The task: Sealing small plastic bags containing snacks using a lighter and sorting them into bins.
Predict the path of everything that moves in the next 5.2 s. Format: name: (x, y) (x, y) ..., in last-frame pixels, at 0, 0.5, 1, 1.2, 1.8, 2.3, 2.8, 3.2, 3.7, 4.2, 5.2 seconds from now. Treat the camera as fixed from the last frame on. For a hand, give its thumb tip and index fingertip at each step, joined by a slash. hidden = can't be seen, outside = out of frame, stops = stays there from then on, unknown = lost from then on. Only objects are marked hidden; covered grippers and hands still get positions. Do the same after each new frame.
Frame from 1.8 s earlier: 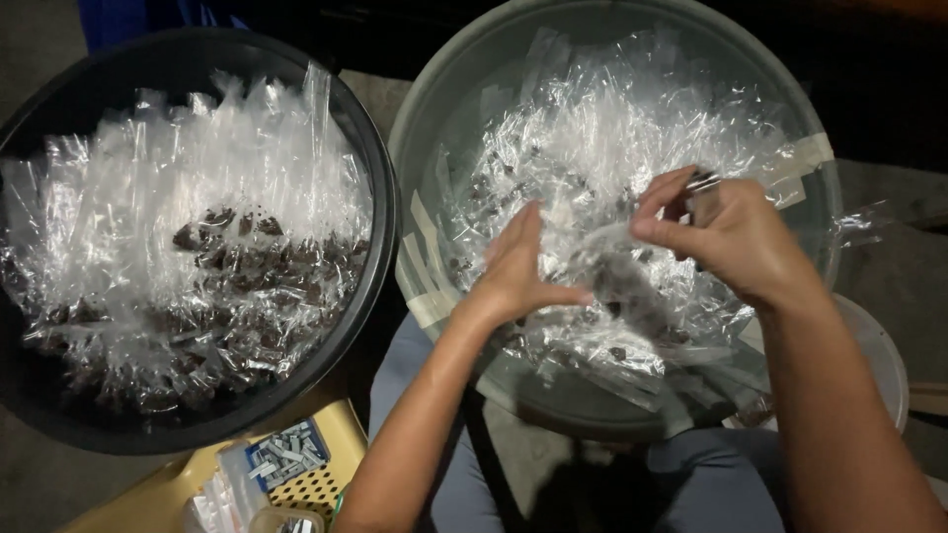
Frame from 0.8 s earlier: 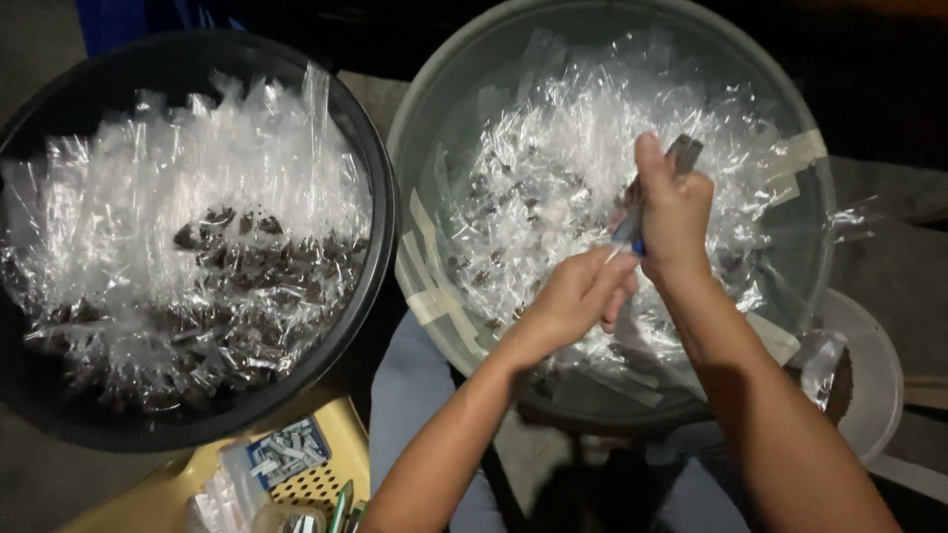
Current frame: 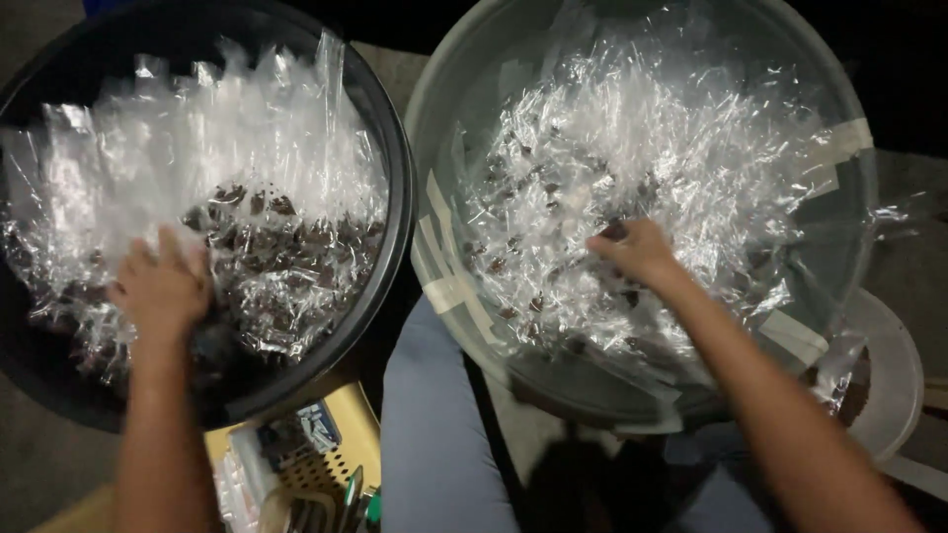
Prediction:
small metal stapler with blue end: (616, 234) (595, 217) (748, 210) (752, 207) (741, 179) (760, 186) (777, 184) (733, 189) (746, 190) (761, 184) outside
bunch of clear snack bags: hidden hidden hidden (692, 234) (652, 236) (690, 244) (675, 241) (639, 230) (639, 234) (645, 236) (727, 259)
left hand: (192, 232)/(146, 218) (518, 191)/(507, 159) (654, 131)/(594, 103) (650, 144)/(638, 146) (651, 196)/(634, 173) (587, 234)/(547, 223) (579, 166)/(581, 159) (643, 184)/(638, 152) (652, 189)/(638, 164) (662, 211)/(666, 218) (642, 333)/(644, 313)
right hand: (596, 244)/(602, 248) (570, 218)/(574, 219) (705, 199)/(705, 208) (711, 199)/(707, 211) (681, 166)/(689, 167) (706, 182)/(715, 184) (699, 183)/(706, 183) (666, 191)/(663, 168) (676, 191)/(670, 175) (683, 200)/(678, 176) (816, 195)/(830, 199)

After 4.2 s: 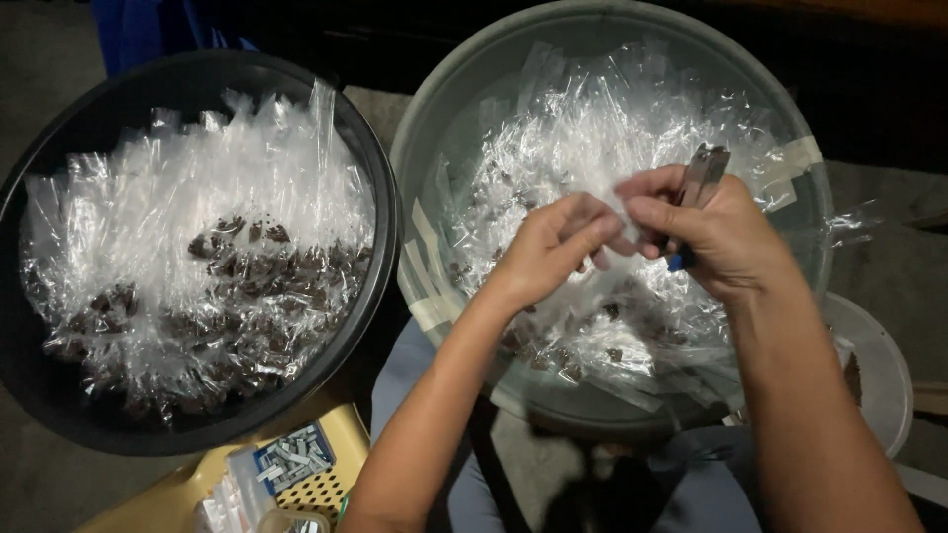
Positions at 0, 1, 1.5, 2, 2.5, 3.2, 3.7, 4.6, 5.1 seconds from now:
small metal stapler with blue end: (696, 192) (853, 192) (819, 196) (734, 204) (737, 183) (661, 200) (710, 199) (694, 194) (715, 186)
bunch of clear snack bags: (600, 244) (681, 264) (685, 239) (623, 267) (638, 237) (622, 272) (302, 158) hidden hidden
left hand: (611, 221)/(617, 227) (616, 340)/(618, 321) (575, 213)/(583, 219) (600, 264)/(620, 251) (623, 252)/(636, 284) (623, 295)/(627, 319) (278, 288)/(277, 268) (577, 232)/(534, 192) (561, 197)/(571, 203)
right hand: (629, 210)/(626, 189) (744, 200)/(755, 203) (721, 198)/(736, 195) (659, 215)/(668, 208) (668, 179)/(681, 167) (644, 154)/(644, 203) (681, 179)/(677, 198) (653, 193)/(666, 195) (661, 198)/(665, 191)

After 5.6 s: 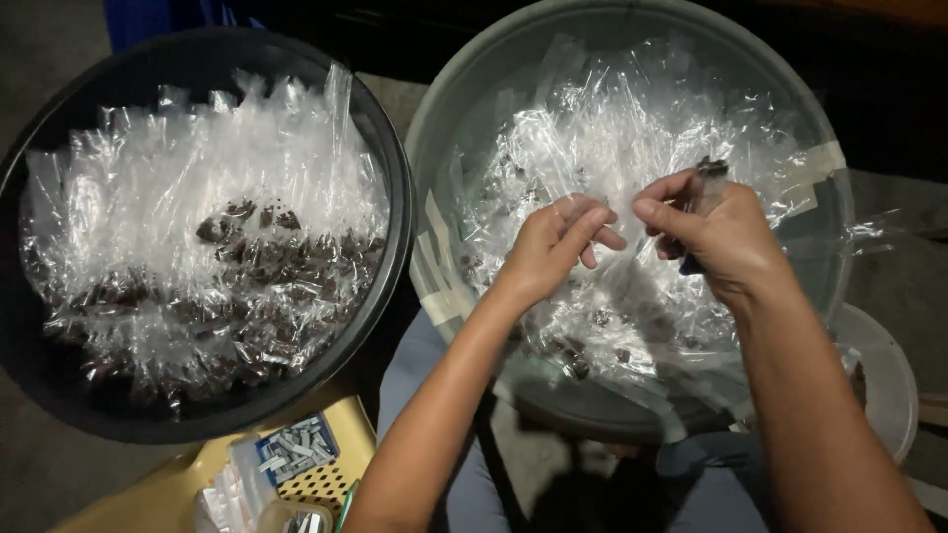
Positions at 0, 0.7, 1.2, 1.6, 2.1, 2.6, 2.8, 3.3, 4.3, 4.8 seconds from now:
small metal stapler with blue end: (705, 200) (734, 189) (782, 189) (789, 192) (743, 204) (731, 209) (745, 206) (716, 210) (736, 201) (664, 212)
bunch of clear snack bags: (625, 259) (642, 248) (673, 269) (669, 215) (641, 247) (623, 253) (634, 254) (634, 260) (641, 239) (627, 263)
left hand: (605, 214)/(615, 220) (607, 285)/(635, 225) (673, 314)/(677, 322) (517, 236)/(488, 228) (526, 252)/(534, 263) (597, 215)/(613, 207) (608, 237)/(622, 226) (555, 200)/(562, 160) (635, 255)/(645, 291) (628, 275)/(630, 303)
right hand: (636, 211)/(646, 208) (667, 196)/(660, 163) (691, 206)/(701, 203) (714, 195)/(727, 186) (674, 203)/(685, 200) (659, 219)/(657, 178) (670, 215)/(665, 169) (656, 236)/(671, 192) (664, 201)/(675, 189) (659, 158)/(638, 207)

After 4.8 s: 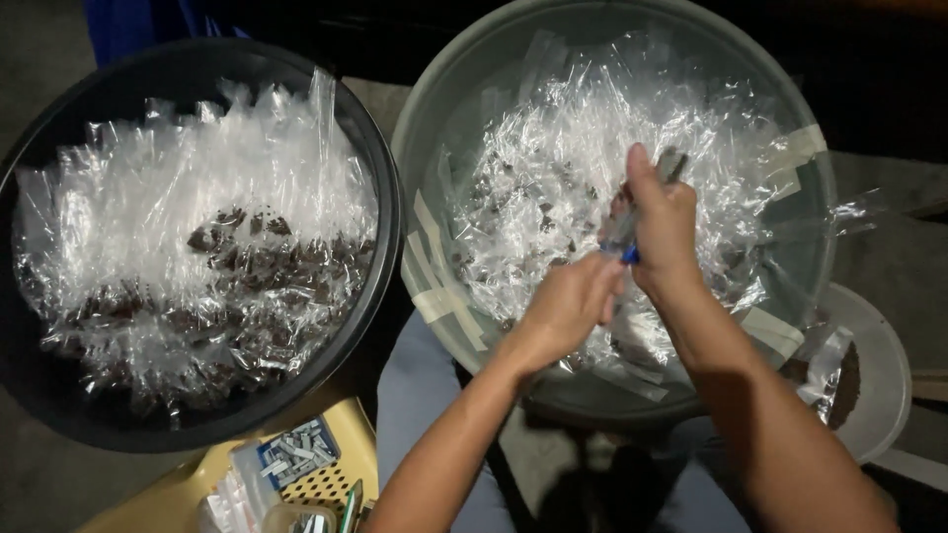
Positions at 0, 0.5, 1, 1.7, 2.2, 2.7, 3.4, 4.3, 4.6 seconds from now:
small metal stapler with blue end: (647, 200) (803, 195) (784, 205) (822, 159) (735, 158) (737, 156) (739, 168) (887, 143) (892, 150)
bunch of clear snack bags: (612, 252) (145, 175) (187, 207) hidden hidden hidden hidden hidden hidden
bunch of clear snack bags: hidden hidden (739, 231) (750, 191) (647, 204) (642, 216) (632, 222) (689, 214) (739, 188)
left hand: (614, 264)/(618, 291) (175, 275)/(170, 280) (243, 230)/(184, 196) (642, 194)/(648, 196) (639, 177)/(626, 138) (605, 188)/(624, 167) (620, 202)/(621, 152) (610, 272)/(611, 273) (614, 274)/(562, 257)
right hand: (639, 147)/(622, 197) (767, 176)/(774, 184) (756, 197)/(769, 198) (772, 157)/(779, 157) (663, 180)/(658, 142) (665, 163)/(668, 145) (671, 179)/(657, 153) (764, 147)/(779, 141) (784, 146)/(806, 145)

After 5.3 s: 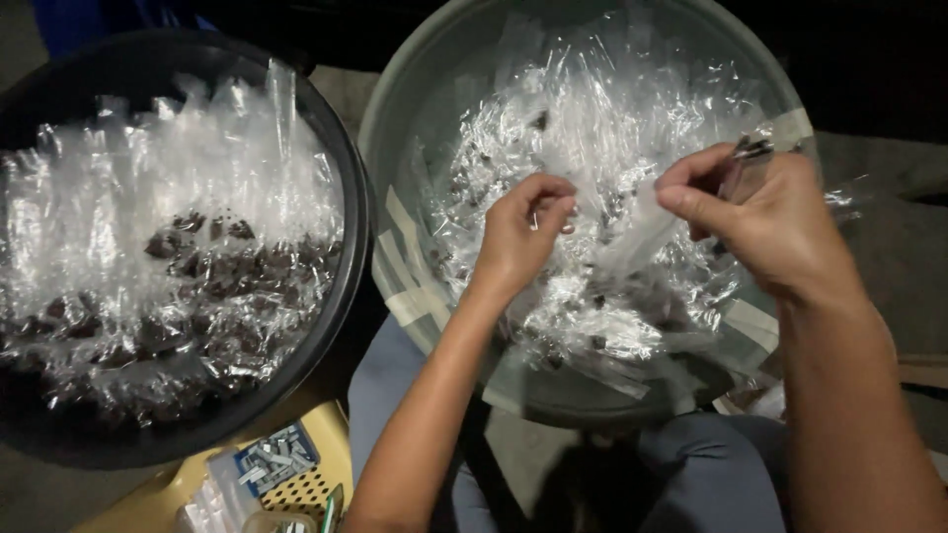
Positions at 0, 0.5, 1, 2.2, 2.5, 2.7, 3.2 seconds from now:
small metal stapler with blue end: (742, 175) (645, 210) (630, 213) (680, 196) (729, 177) (661, 202) (660, 191)
bunch of clear snack bags: (637, 240) (570, 254) (561, 245) (570, 264) (605, 260) (581, 269) (603, 232)
left hand: (570, 203)/(574, 196) (563, 221)/(572, 189) (547, 195)/(526, 159) (552, 242)/(583, 241) (514, 276)/(531, 239) (574, 301)/(541, 171) (586, 226)/(598, 258)
right hand: (661, 198)/(666, 199) (579, 235)/(582, 229) (578, 247)/(582, 233) (601, 226)/(602, 222) (631, 199)/(637, 198) (591, 236)/(593, 233) (628, 152)/(627, 143)

